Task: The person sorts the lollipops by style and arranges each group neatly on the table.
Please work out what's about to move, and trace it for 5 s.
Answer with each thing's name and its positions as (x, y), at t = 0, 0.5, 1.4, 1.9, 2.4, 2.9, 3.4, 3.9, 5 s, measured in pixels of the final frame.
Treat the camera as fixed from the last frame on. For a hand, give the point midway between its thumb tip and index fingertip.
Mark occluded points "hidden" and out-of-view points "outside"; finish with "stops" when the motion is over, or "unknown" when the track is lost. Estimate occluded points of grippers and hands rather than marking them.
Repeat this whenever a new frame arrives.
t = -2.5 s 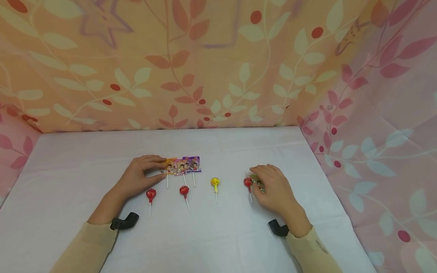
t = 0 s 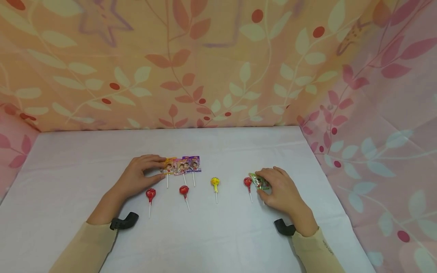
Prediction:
green flat-wrapped lollipop: (261, 182) (261, 181) (260, 177) (256, 174) (252, 173) (245, 171) (238, 169) (232, 168) (217, 164)
right hand: (258, 183) (257, 181) (255, 178) (253, 175) (249, 175) (242, 172) (234, 170) (228, 170) (213, 167)

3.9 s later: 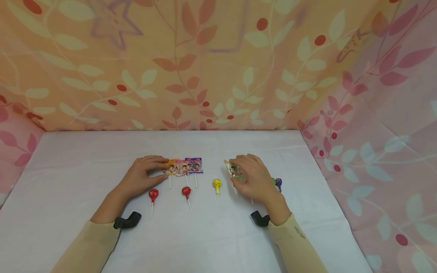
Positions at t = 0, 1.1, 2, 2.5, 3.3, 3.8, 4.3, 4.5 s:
green flat-wrapped lollipop: (234, 170) (219, 166) (209, 164) (205, 164) (203, 165) stops
right hand: (230, 171) (215, 168) (205, 166) (201, 165) stops

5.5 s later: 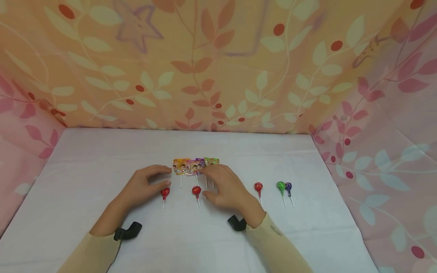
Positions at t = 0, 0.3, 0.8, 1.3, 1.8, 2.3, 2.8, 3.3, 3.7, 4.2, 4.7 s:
red round lollipop: (197, 192) (197, 192) (197, 192) (197, 192) (196, 193) (196, 194) (196, 194) (194, 193) (189, 193) (180, 193) (179, 193)
left hand: (169, 179) (167, 188) (166, 200) (165, 202) (165, 203) (166, 203) stops
right hand: (201, 182) (198, 192) (195, 202) (195, 202) (195, 202) (195, 202) (194, 202) (191, 202) (186, 202) (177, 202) (175, 202)

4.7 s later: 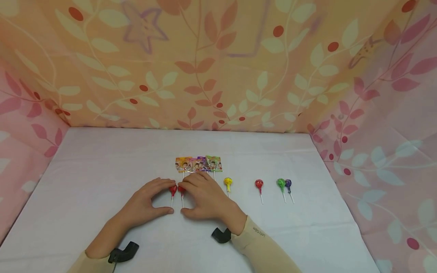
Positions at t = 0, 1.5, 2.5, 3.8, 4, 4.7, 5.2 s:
right hand: (178, 199) (182, 198) (204, 193) (225, 191) stops

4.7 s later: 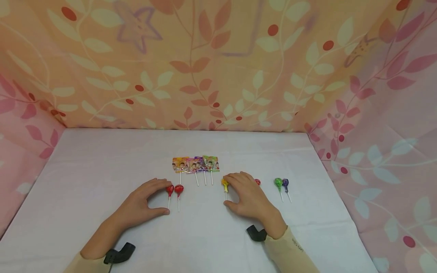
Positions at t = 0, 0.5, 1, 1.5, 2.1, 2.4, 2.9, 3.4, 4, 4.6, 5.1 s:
yellow round lollipop: (225, 184) (225, 184) (223, 185) (218, 187) (214, 188) (209, 189) (201, 191) (194, 192) (189, 193) stops
right hand: (223, 191) (222, 192) (220, 192) (216, 193) (210, 194) (206, 194) (198, 197) (190, 198) (185, 200) stops

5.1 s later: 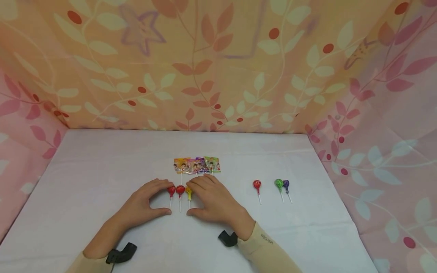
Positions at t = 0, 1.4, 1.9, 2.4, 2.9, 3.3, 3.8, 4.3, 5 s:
right hand: (185, 200) (210, 197) (219, 195) (229, 194) (236, 193) (243, 192) (252, 192) (256, 192) (259, 193)

